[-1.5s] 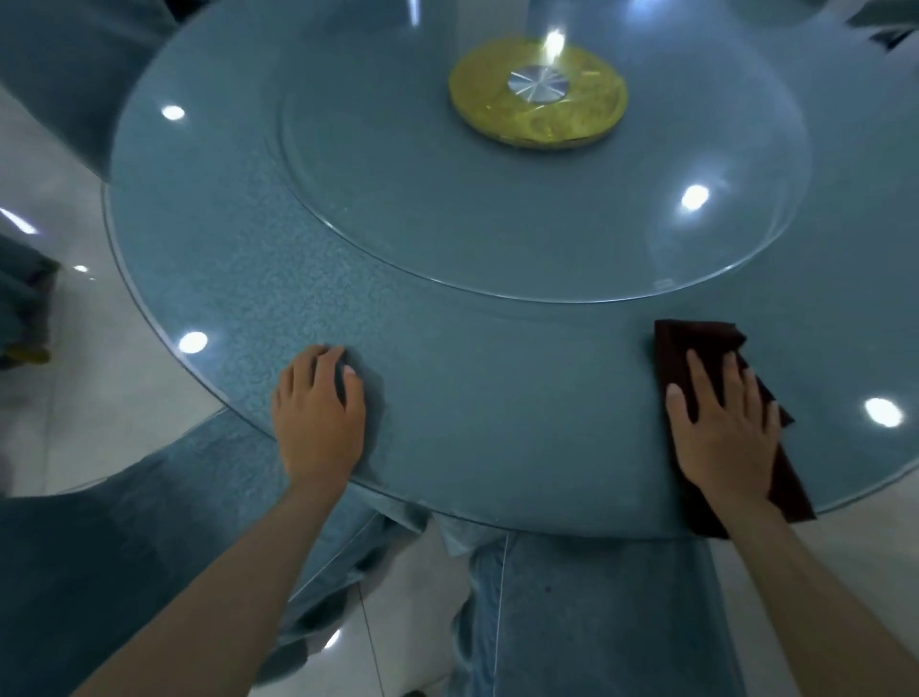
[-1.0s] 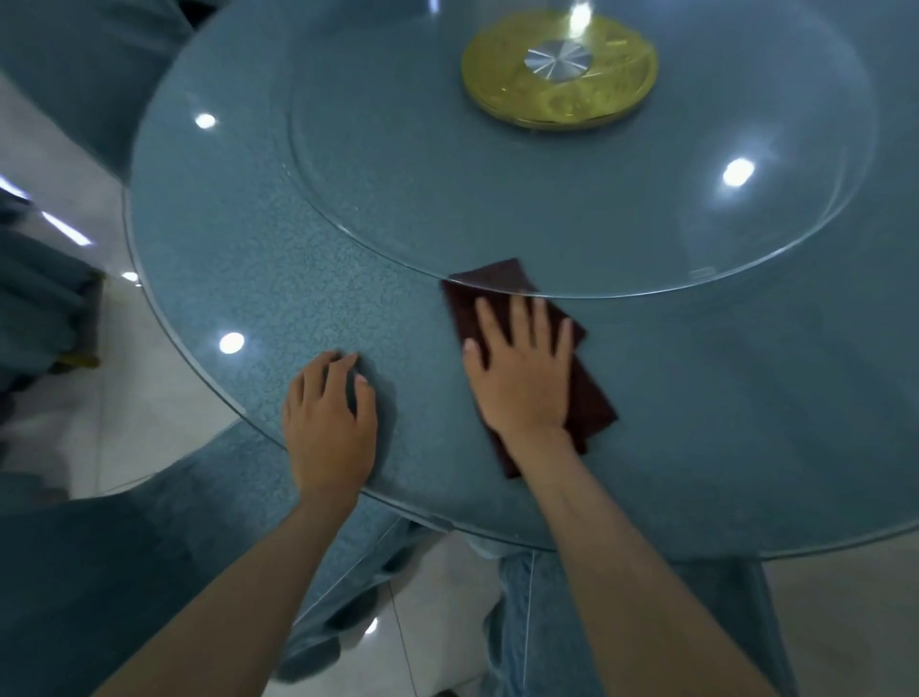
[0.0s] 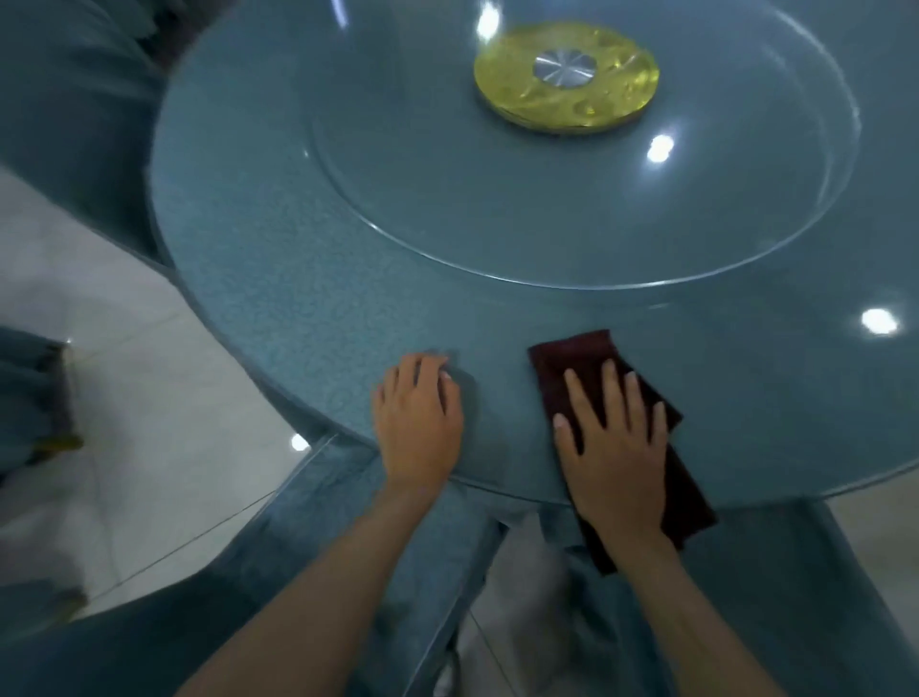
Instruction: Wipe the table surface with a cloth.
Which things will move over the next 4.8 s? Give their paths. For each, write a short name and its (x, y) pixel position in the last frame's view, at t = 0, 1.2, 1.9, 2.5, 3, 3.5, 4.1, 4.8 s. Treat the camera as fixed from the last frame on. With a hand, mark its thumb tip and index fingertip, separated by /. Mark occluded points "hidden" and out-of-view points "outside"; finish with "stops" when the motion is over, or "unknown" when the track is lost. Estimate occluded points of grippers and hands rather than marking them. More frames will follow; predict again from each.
dark maroon cloth: (616, 443) (566, 331) (612, 388) (359, 368) (472, 398) (363, 292) (418, 352) (320, 239)
left hand: (440, 382)/(438, 371) (350, 336)/(334, 320) (344, 337)/(332, 317) (243, 282)/(253, 282) (242, 242)/(248, 228) stops
right hand: (569, 415)/(583, 374) (524, 308)/(543, 277) (568, 357)/(590, 324) (324, 335)/(349, 304) (447, 361)/(486, 339) (333, 260)/(357, 236) (405, 318)/(421, 299) (293, 211)/(322, 193)

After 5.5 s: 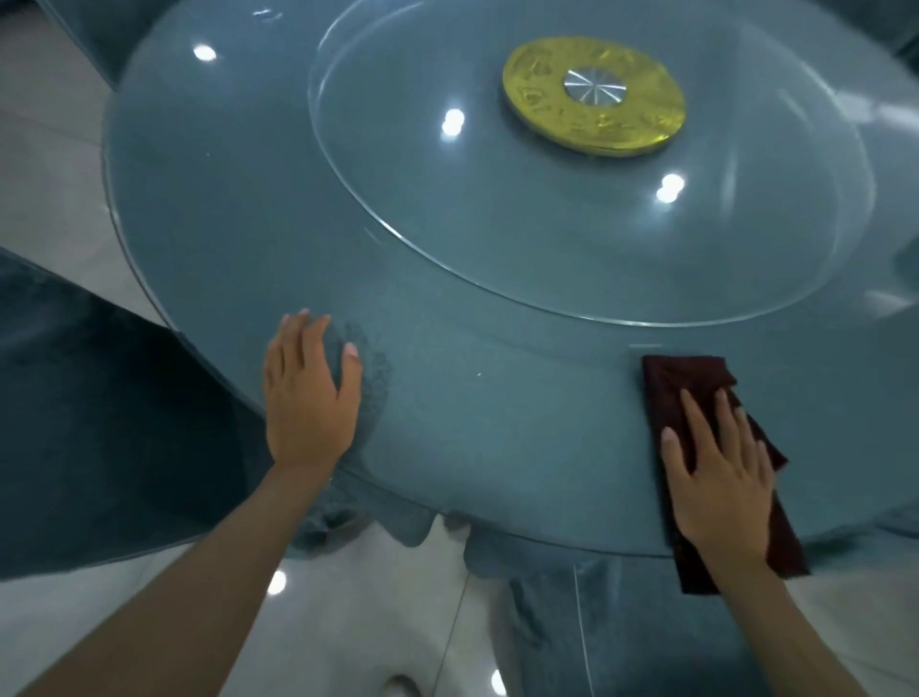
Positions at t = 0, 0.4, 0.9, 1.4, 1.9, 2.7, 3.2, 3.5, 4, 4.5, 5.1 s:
dark maroon cloth: (717, 469) (554, 427) (586, 470) (579, 471) (256, 356) (299, 257) (352, 310) (347, 380) (201, 213) (296, 270) (324, 247)
left hand: (348, 349)/(323, 324) (345, 349)/(327, 327) (338, 349)/(324, 329) (354, 357)/(366, 327) (183, 214)/(196, 180) (213, 222)/(222, 194) (211, 224)/(224, 198) (215, 231)/(231, 218) (173, 114)/(188, 109) (182, 106)/(200, 102) (187, 107)/(202, 105)
right hand: (669, 437)/(689, 400) (506, 399)/(528, 359) (537, 440)/(552, 396) (539, 430)/(574, 398) (217, 339)/(229, 304) (266, 224)/(292, 199) (329, 271)/(364, 250) (340, 334)/(390, 326) (188, 177)/(224, 161) (289, 239)/(332, 226) (320, 214)/(365, 212)

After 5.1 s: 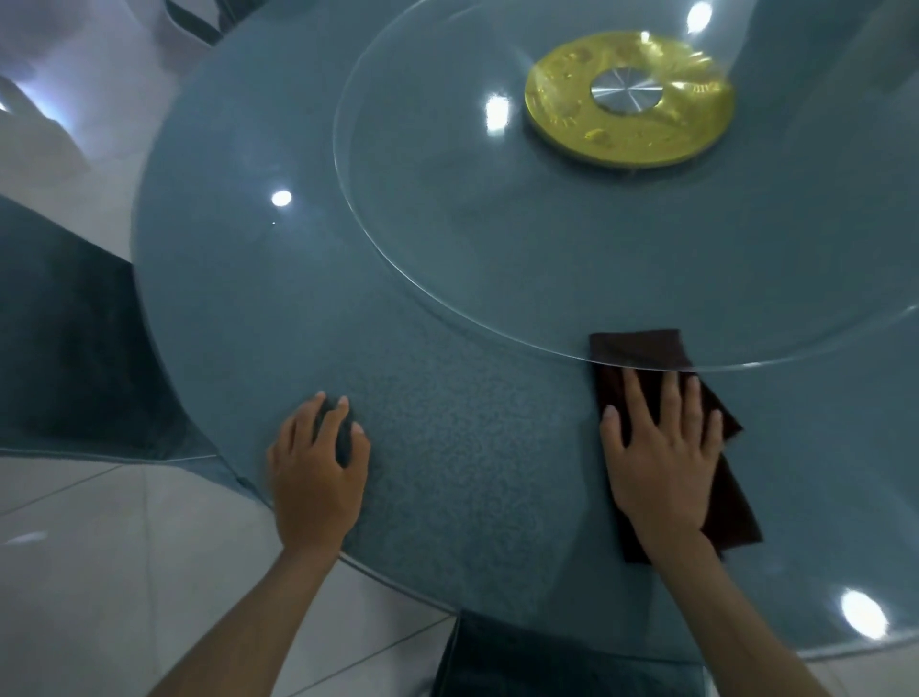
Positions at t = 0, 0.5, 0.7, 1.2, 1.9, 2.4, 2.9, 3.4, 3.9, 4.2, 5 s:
dark maroon cloth: (669, 443) (434, 410) (512, 462) (343, 432) (508, 424) (338, 309) (346, 392) (266, 384) (207, 280) (335, 322) (277, 238)
left hand: (349, 429)/(336, 409) (336, 430)/(336, 408) (342, 435)/(346, 417) (202, 308)/(208, 286) (208, 291)/(195, 257) (209, 289)/(202, 258) (209, 291)/(208, 262) (176, 218)/(185, 193) (177, 176)/(188, 157) (181, 178)/(188, 160) (178, 183)/(192, 165)
right hand: (618, 414)/(643, 373) (390, 396)/(401, 353) (473, 426)/(502, 390) (316, 400)/(348, 368) (477, 387)/(523, 369) (297, 275)/(331, 254) (326, 356)/(363, 334) (261, 344)/(301, 333) (197, 248)/(228, 230) (330, 283)/(373, 279) (263, 206)/(296, 195)

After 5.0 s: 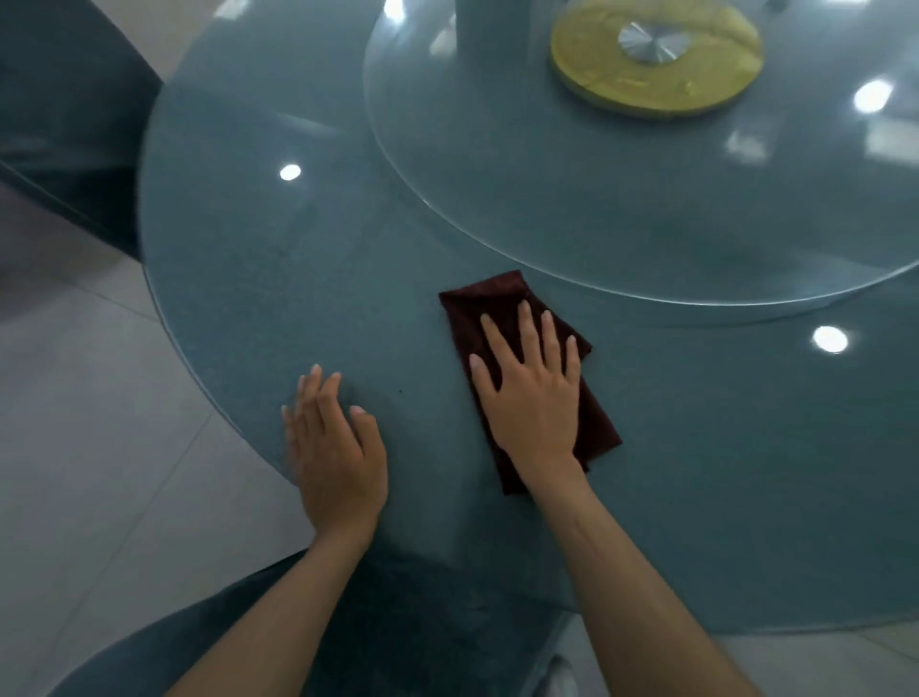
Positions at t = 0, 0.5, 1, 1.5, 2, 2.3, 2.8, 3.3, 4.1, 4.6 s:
dark maroon cloth: (528, 378) (611, 525) (262, 413) (568, 430) (367, 268) (444, 300) (430, 457) (208, 265) (430, 297) (295, 167)
left hand: (346, 412)/(331, 381) (318, 404)/(323, 364) (165, 303)/(165, 269) (276, 304)/(282, 268) (274, 300)/(274, 270) (275, 301)/(277, 274) (235, 265)/(251, 242) (167, 148)/(179, 134) (193, 165)/(214, 151) (198, 173)/(214, 154)
right hand: (483, 357)/(498, 320) (566, 476)/(611, 445) (210, 400)/(232, 361) (533, 391)/(573, 363) (333, 245)/(354, 215) (411, 270)/(437, 244) (414, 410)/(468, 400) (191, 236)/(222, 211) (417, 259)/(464, 256) (269, 142)/(295, 122)

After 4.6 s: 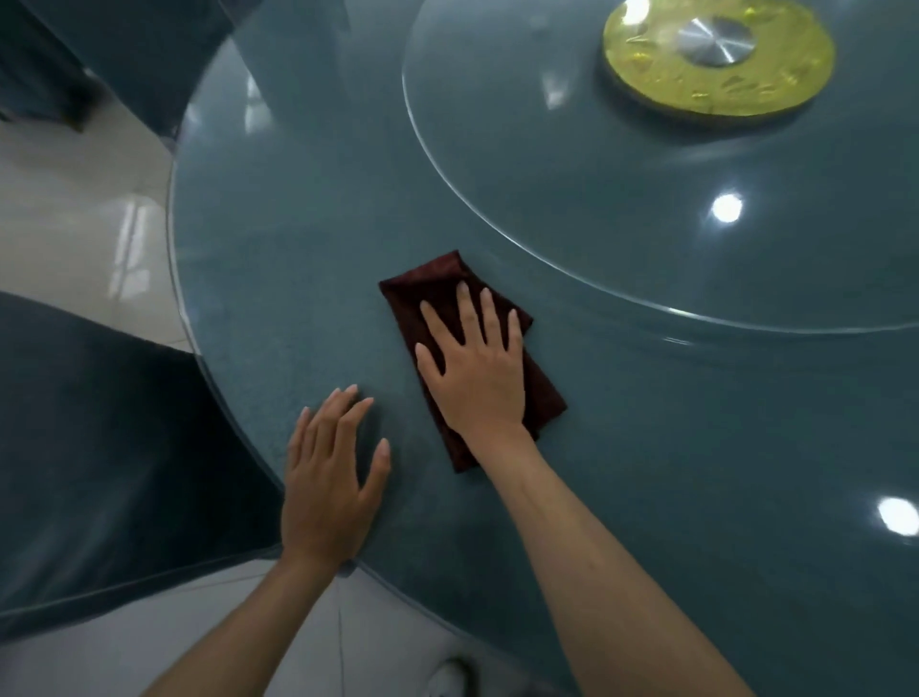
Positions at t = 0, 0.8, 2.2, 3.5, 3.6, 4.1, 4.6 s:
dark maroon cloth: (472, 358) (503, 520) (364, 241) (216, 258) (210, 260) (385, 322) (320, 146)
left hand: (382, 442)/(366, 402) (316, 417)/(316, 372) (288, 297)/(281, 259) (186, 162)/(198, 141) (194, 156)/(205, 137) (226, 168)/(245, 143) (231, 174)/(253, 147)
right hand: (425, 348)/(432, 305) (471, 474)/(518, 447) (327, 222)/(346, 191) (189, 230)/(221, 203) (180, 233)/(211, 206) (372, 284)/(418, 274) (293, 124)/(318, 105)

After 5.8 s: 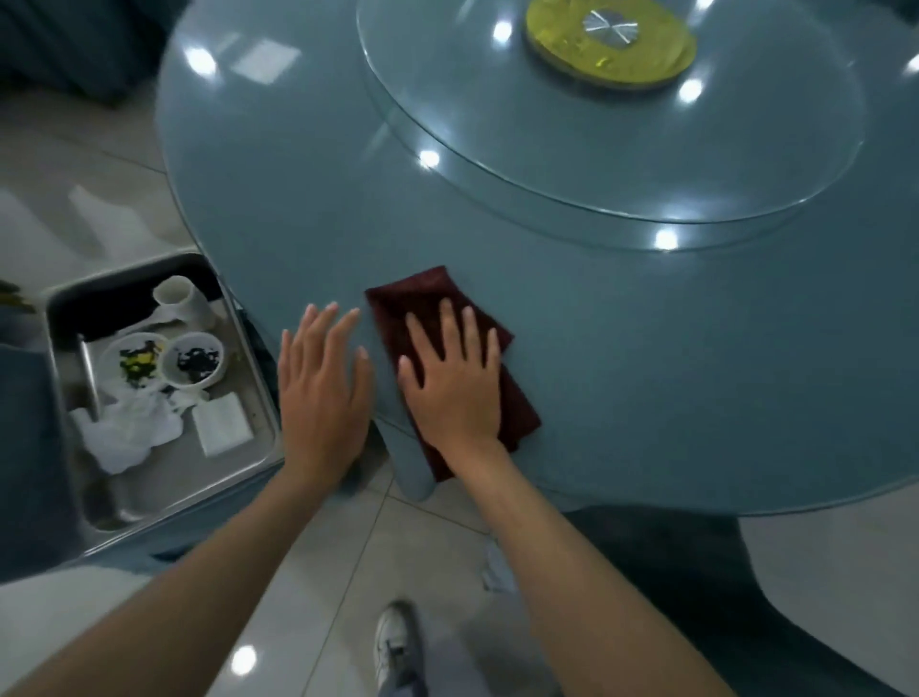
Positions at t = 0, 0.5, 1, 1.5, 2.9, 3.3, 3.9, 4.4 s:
dark maroon cloth: (451, 369) (633, 429) (582, 304) (425, 214) outside outside outside outside
left hand: (356, 352)/(349, 317) (329, 285)/(312, 258) (331, 287)/(321, 263) (328, 288)/(318, 263) outside outside outside outside
right hand: (411, 361)/(421, 319) (596, 402)/(616, 366) (544, 280)/(569, 255) (393, 197)/(396, 176) outside/(80, 199) outside outside outside

